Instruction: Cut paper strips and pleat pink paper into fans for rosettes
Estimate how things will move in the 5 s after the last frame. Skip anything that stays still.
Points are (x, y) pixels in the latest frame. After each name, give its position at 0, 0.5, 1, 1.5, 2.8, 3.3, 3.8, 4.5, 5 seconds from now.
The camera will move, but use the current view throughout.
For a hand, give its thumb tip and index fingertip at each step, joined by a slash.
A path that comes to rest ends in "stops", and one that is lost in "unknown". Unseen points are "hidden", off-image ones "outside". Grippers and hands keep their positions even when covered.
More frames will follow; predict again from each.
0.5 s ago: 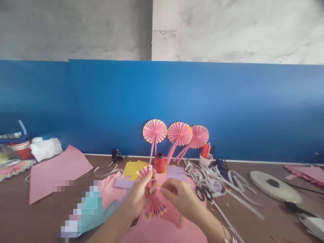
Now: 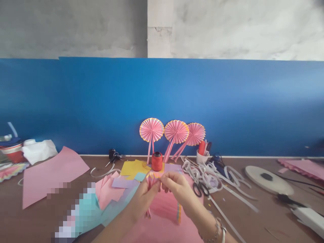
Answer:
pleated pink paper: (151, 191) (151, 192) (150, 193) (147, 204) (156, 209) (151, 209) (150, 200) (148, 189) (144, 184)
roll of double-sided tape: (212, 184) (212, 184) (212, 184) (212, 184) (212, 184) (195, 174) (177, 163) (160, 174) (161, 175)
left hand: (161, 179)/(160, 187) (163, 181)/(160, 191) (162, 184)/(159, 193) (161, 176)/(158, 188) (165, 187)/(167, 196) (153, 173)/(160, 179) unknown
right hand: (162, 179)/(163, 187) (166, 183)/(165, 187) (167, 186)/(166, 188) (160, 182)/(164, 189) (170, 183)/(164, 182) (211, 181)/(206, 178) (179, 160)/(179, 166) (160, 182)/(155, 181) (160, 184)/(157, 184)

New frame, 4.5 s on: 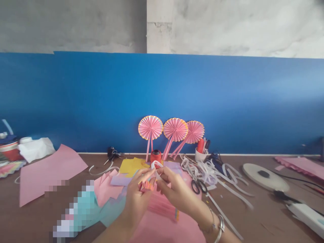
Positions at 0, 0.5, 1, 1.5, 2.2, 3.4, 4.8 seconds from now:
pleated pink paper: (147, 186) (142, 181) (141, 180) (145, 189) (156, 174) (153, 180) (155, 180)
roll of double-sided tape: (158, 171) (160, 173) (158, 182) (152, 184) (172, 170) (173, 201) (175, 203)
left hand: (152, 181)/(155, 170) (152, 176)/(150, 177) (152, 171)/(149, 175) (137, 164)/(144, 160) (147, 166)/(147, 164) (156, 173)/(155, 175) (161, 181)/(158, 180)
right hand: (158, 180)/(154, 178) (158, 182)/(155, 182) (159, 179)/(157, 180) (144, 197)/(151, 178) (169, 182)/(168, 165) (162, 182)/(163, 189) (164, 185)/(164, 190)

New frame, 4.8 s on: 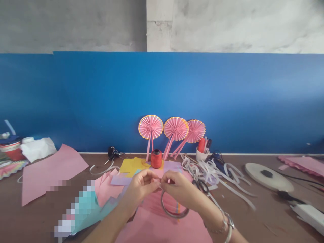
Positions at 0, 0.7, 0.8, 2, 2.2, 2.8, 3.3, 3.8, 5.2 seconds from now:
pleated pink paper: (155, 180) (156, 181) (156, 181) (155, 180) (155, 180) (155, 180) (155, 180) (155, 181) (161, 165)
roll of double-sided tape: (175, 203) (178, 205) (178, 205) (177, 201) (177, 201) (178, 202) (177, 202) (175, 200) (178, 175)
left hand: (161, 181)/(158, 180) (161, 186)/(158, 180) (162, 186)/(158, 180) (160, 181)/(159, 177) (160, 182)/(158, 177) (159, 182)/(159, 178) (159, 181)/(160, 179) (158, 179)/(157, 178) (147, 171)/(147, 168)
right hand: (164, 185)/(164, 190) (162, 184)/(169, 189) (164, 185)/(168, 189) (162, 185)/(166, 190) (162, 185)/(166, 190) (164, 185)/(167, 192) (165, 186)/(165, 192) (166, 184)/(160, 186) (178, 171)/(173, 168)

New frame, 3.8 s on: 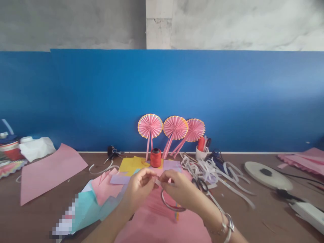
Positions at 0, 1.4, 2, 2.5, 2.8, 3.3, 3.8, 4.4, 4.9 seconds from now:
pleated pink paper: (154, 180) (160, 164) (162, 164) (159, 166) (157, 166) (159, 168) (156, 173) stops
roll of double-sided tape: (175, 199) (177, 174) (177, 174) (175, 182) (174, 188) (178, 188) (174, 190) (180, 190) (181, 190)
left hand: (158, 178)/(156, 177) (147, 170)/(147, 167) (147, 170)/(149, 171) (146, 171)/(150, 169) (144, 170)/(148, 168) (146, 171)/(150, 168) (147, 173)/(150, 168) (149, 172)/(150, 167) (151, 174)/(151, 167)
right hand: (165, 183)/(160, 185) (177, 170)/(172, 167) (175, 171)/(171, 170) (174, 174)/(168, 177) (170, 177)/(165, 179) (170, 176)/(168, 180) (170, 185)/(167, 191) (172, 181)/(170, 185) (172, 181)/(171, 185)

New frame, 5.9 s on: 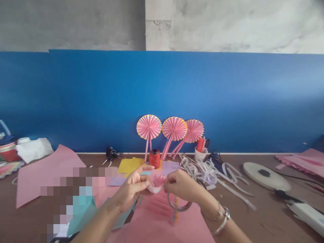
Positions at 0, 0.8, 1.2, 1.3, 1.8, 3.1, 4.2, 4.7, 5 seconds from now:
pleated pink paper: (156, 180) (146, 173) (149, 177) (148, 176) (147, 176) (139, 166) (141, 169) (135, 164) (131, 173)
roll of double-sided tape: (180, 198) (165, 206) (169, 217) (168, 217) (161, 221) (167, 194) (166, 192) (165, 187) hidden
left hand: (152, 182)/(154, 170) (147, 171)/(150, 169) unknown
right hand: (169, 188)/(166, 194) (154, 183)/(151, 190) (160, 187)/(155, 187) (163, 189)/(157, 189) (158, 190)/(154, 176) (160, 182)/(163, 191) (155, 179)/(156, 189) (156, 175)/(158, 187) (155, 180)/(159, 192)

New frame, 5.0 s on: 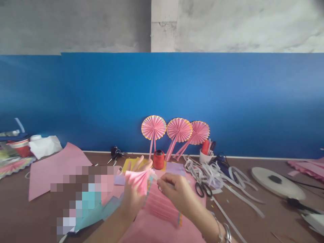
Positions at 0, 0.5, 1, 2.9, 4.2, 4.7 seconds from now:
pleated pink paper: (136, 173) (128, 193) (122, 214) hidden (119, 217) hidden
right hand: (160, 181)/(164, 193) (161, 183)/(161, 195) (163, 186)/(157, 190) (156, 192)/(152, 195) (160, 193)/(156, 201) (167, 191)/(162, 191)

